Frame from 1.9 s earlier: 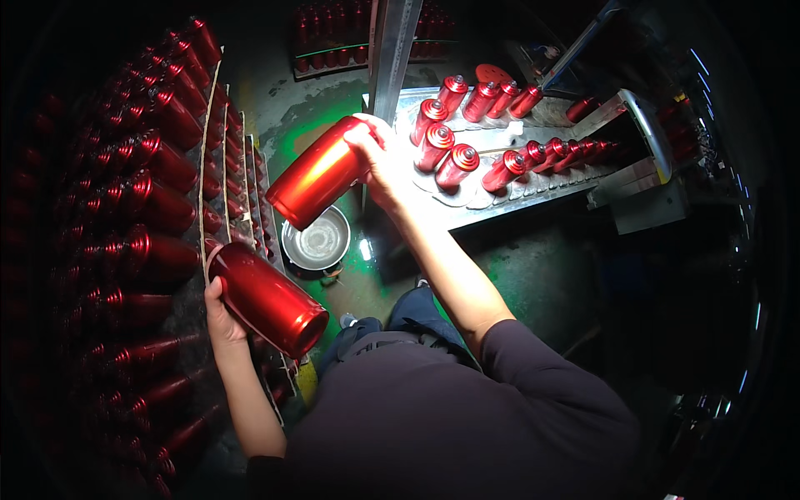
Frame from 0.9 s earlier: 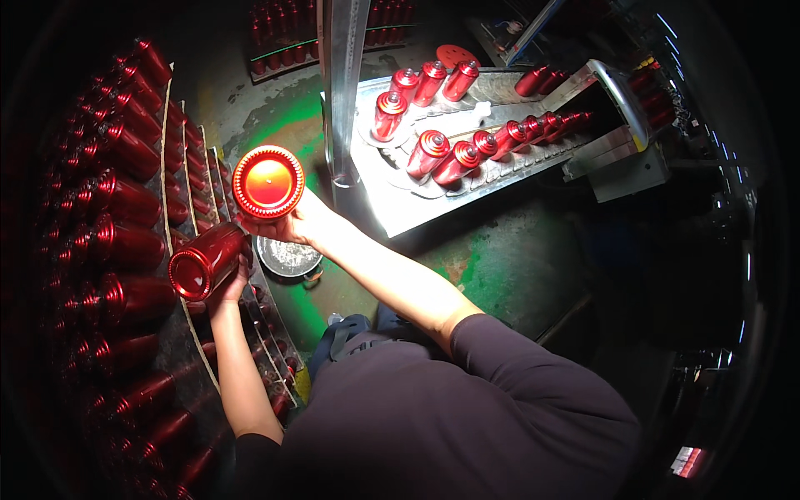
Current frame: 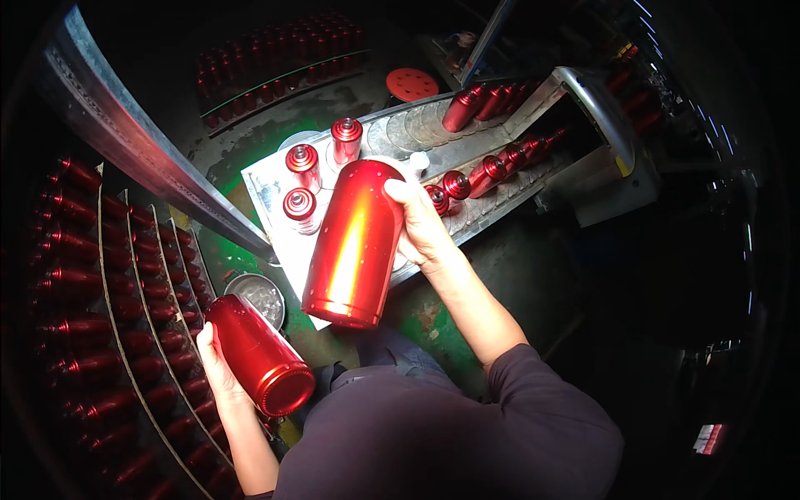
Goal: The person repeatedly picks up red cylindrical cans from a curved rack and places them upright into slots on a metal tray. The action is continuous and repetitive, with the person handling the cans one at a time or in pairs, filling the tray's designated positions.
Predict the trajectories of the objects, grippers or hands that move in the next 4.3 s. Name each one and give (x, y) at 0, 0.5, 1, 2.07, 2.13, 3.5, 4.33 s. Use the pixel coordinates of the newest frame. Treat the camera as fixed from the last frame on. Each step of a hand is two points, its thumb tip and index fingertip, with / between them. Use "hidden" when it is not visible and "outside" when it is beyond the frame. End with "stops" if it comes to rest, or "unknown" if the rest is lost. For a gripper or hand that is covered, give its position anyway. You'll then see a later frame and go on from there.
red metallic bottle: (258, 354) (371, 125) (341, 128) (296, 189) (296, 189) hidden hidden
red metallic bottle: (356, 244) (438, 97) (378, 111) (323, 152) (323, 152) hidden hidden
red metallic bottle: hidden hidden hidden hidden hidden (156, 494) (151, 445)
left hand: (207, 319)/(224, 305) (382, 110)/(345, 77) (355, 131)/(340, 105) (258, 340)/(236, 324) (255, 363)/(234, 349) outside outside
right hand: (385, 185)/(367, 165) (436, 88)/(448, 67) (369, 112)/(372, 92) (361, 201)/(352, 172) (370, 202)/(361, 173) outside (142, 439)/(119, 408)

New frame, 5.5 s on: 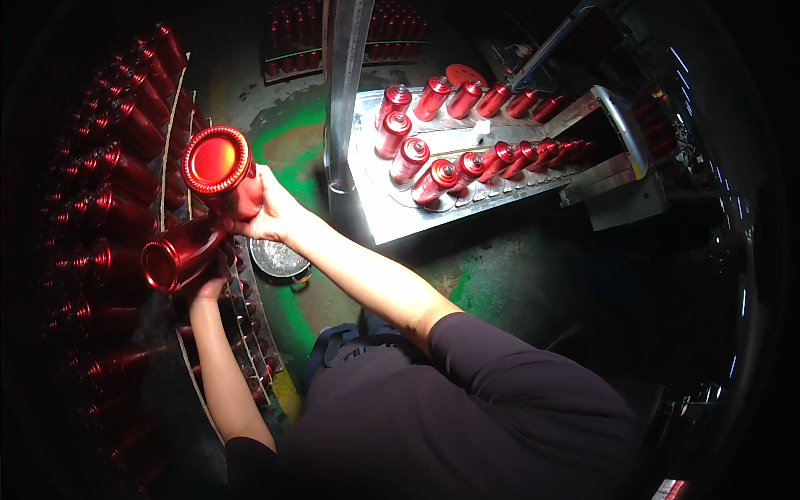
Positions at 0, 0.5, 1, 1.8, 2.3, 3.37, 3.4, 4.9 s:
red metallic bottle: (184, 255) (189, 250) (202, 258) (493, 104) (462, 74) (443, 94) (451, 91) hidden
red metallic bottle: (222, 172) (240, 168) (273, 196) (573, 108) (523, 76) (467, 77) (472, 75) hidden
left hand: (186, 243)/(209, 226) (193, 240)/(214, 227) (203, 249)/(237, 235) (487, 80)/(445, 50) (464, 80)/(461, 55) (446, 102)/(436, 76) (457, 102)/(446, 77) (140, 466)/(124, 472)
right hand: (248, 161)/(218, 172) (268, 153)/(224, 175) (310, 160)/(270, 180) (597, 105)/(598, 93) (519, 77)/(525, 59) (463, 89)/(457, 72) (468, 88)/(463, 72) (118, 385)/(93, 381)

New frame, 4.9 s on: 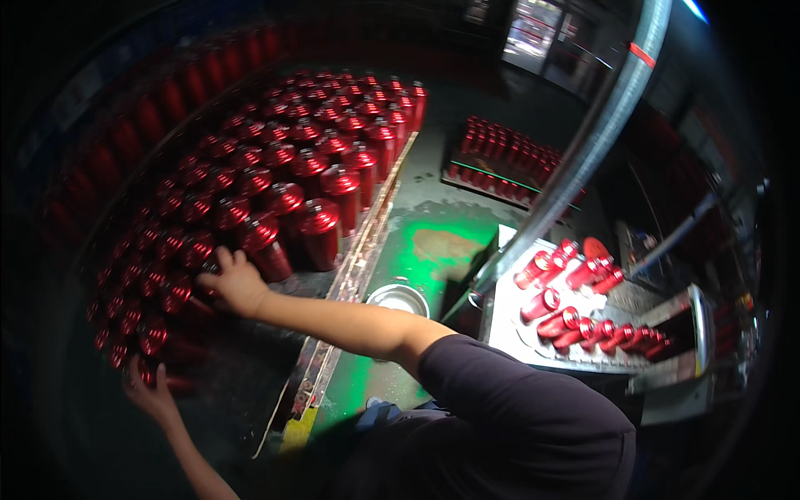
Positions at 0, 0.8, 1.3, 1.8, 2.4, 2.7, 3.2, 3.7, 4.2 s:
red metallic bottle: (162, 376) (379, 352) (352, 279) (356, 279) (583, 272) (591, 235) (545, 250) (574, 250) hidden
red metallic bottle: (222, 272) (427, 291) (451, 249) (458, 276) (617, 259) (597, 246) (559, 247) (575, 238) hidden
left hand: (159, 367)/(135, 354) (345, 313)/(349, 291) (356, 267)/(384, 268) (364, 272)/(392, 277) (581, 255)/(570, 236) (595, 240)/(597, 221) (545, 257)/(551, 241) (576, 258)/(574, 240) (340, 278)/(314, 246)
right hand: (221, 303)/(201, 279) (461, 266)/(444, 267) (456, 243)/(433, 242) (471, 255)/(456, 254) (629, 251)/(634, 241) (594, 240)/(601, 229) (552, 253)/(557, 240) (579, 243)/(577, 235) (437, 279)/(422, 244)

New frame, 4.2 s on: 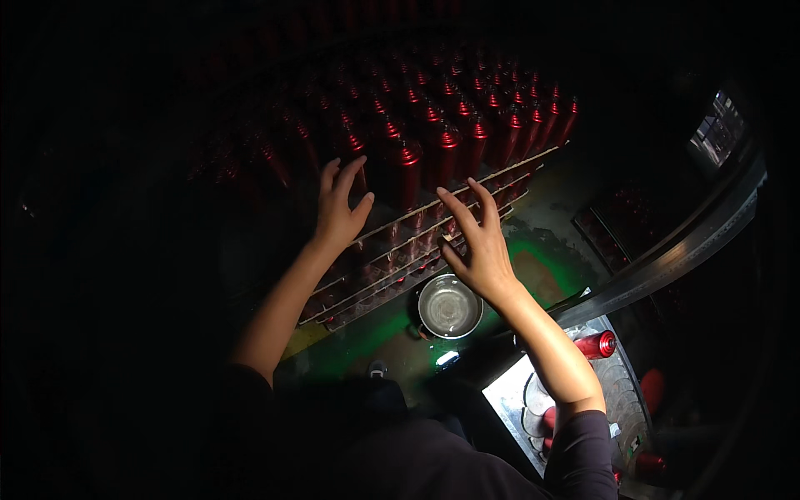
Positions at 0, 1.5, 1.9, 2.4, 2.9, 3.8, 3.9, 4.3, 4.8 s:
red metallic bottle: hidden (429, 229) (427, 221) (454, 272) (577, 377) hidden hidden hidden hidden
red metallic bottle: hidden (499, 264) (489, 250) (523, 328) (586, 415) hidden hidden hidden hidden
left hand: (372, 196)/(362, 155) (432, 213)/(455, 247) (427, 214)/(446, 235) (463, 246)/(474, 261) (568, 396)/(585, 381) (511, 328)/(517, 302) (446, 278)/(444, 248) (231, 185)/(207, 161) (231, 180)/(217, 164)
right hand: (452, 245)/(444, 193) (512, 269)/(498, 255) (509, 258)/(490, 244) (557, 335)/(548, 325) (587, 412)/(604, 411) (558, 333)/(580, 310) (505, 294)/(525, 259) (422, 149)/(426, 112) (408, 149)/(415, 123)

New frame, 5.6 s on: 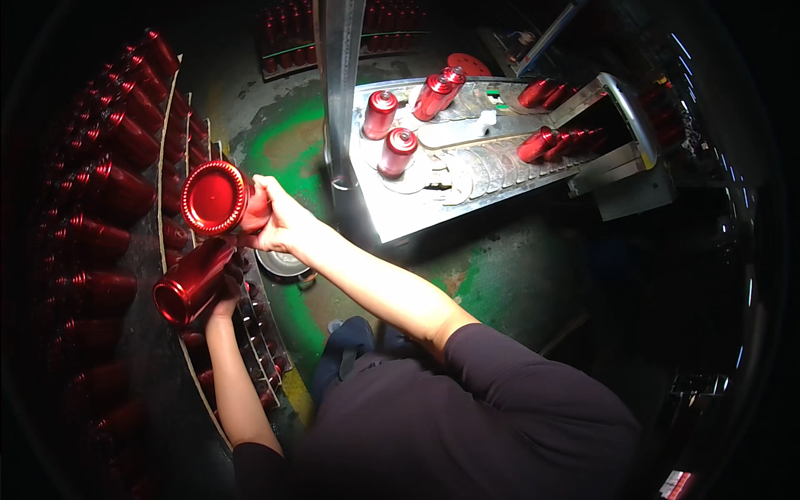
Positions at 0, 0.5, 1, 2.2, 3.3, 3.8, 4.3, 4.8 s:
red metallic bottle: (196, 281) (194, 285) (488, 160) (523, 138) hidden hidden hidden hidden
red metallic bottle: (224, 200) (273, 216) (563, 140) (564, 128) hidden hidden hidden hidden
red metallic bottle: hidden hidden hidden hidden (110, 404) (126, 415) (178, 303) (188, 259)
red metallic bottle: hidden hidden hidden hidden (91, 286) (93, 264) (216, 211) (235, 206)
left hand: (200, 261)/(223, 244) (196, 273)/(214, 256) (507, 129)/(459, 87) (555, 182)/(552, 166) (114, 386)/(84, 392) (117, 427)/(92, 429) (162, 278)/(189, 262) (180, 254)/(208, 236)
right hand: (256, 171)/(228, 187) (298, 170)/(280, 184) (574, 136)/(582, 126) (568, 146)/(569, 137) (111, 284)/(77, 273) (99, 284)/(79, 255) (251, 182)/(227, 195) (246, 184)/(222, 200)

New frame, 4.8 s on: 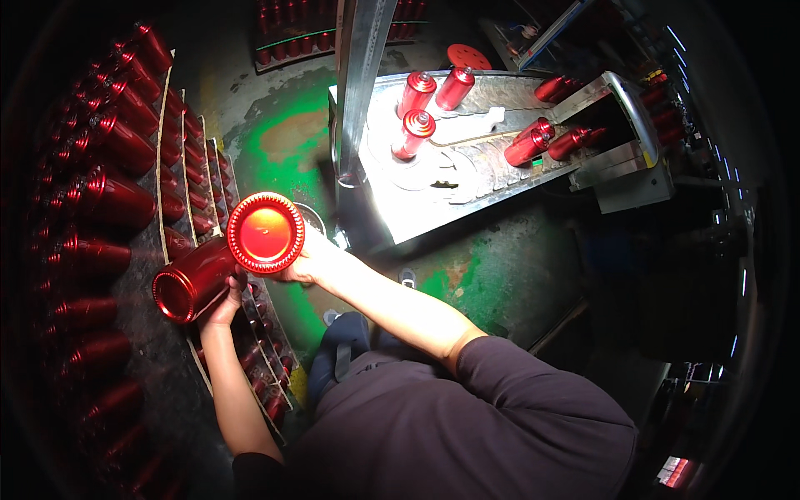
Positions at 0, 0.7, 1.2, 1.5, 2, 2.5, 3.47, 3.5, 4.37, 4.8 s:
red metallic bottle: (200, 279) (421, 209) (512, 115) (481, 67) (418, 88) (427, 115) hidden hidden hidden hidden
red metallic bottle: (266, 234) (588, 142) (552, 131) (568, 126) (583, 117) (583, 117) hidden hidden hidden hidden
red metallic bottle: hidden hidden hidden hidden hidden hidden (84, 357) (86, 357) (188, 386) (185, 281)
red metallic bottle: hidden hidden hidden hidden hidden hidden (76, 253) (78, 247) (214, 239) (282, 199)
left hand: (190, 274)/(219, 252) (402, 192)/(365, 163) (510, 115)/(487, 75) (487, 70)/(479, 40) (418, 92)/(419, 66) (424, 119)/(420, 88) (94, 332)/(62, 335) (92, 334)/(62, 339) (127, 379)/(123, 321) (182, 266)/(225, 247)
right hand: (265, 199)/(239, 219) (557, 148)/(567, 135) (525, 142)/(533, 128) (543, 145)/(557, 128) (547, 208)/(554, 194) (542, 185)/(542, 166) (84, 278)/(60, 258) (79, 278)/(61, 256) (219, 184)/(221, 160) (290, 175)/(260, 197)

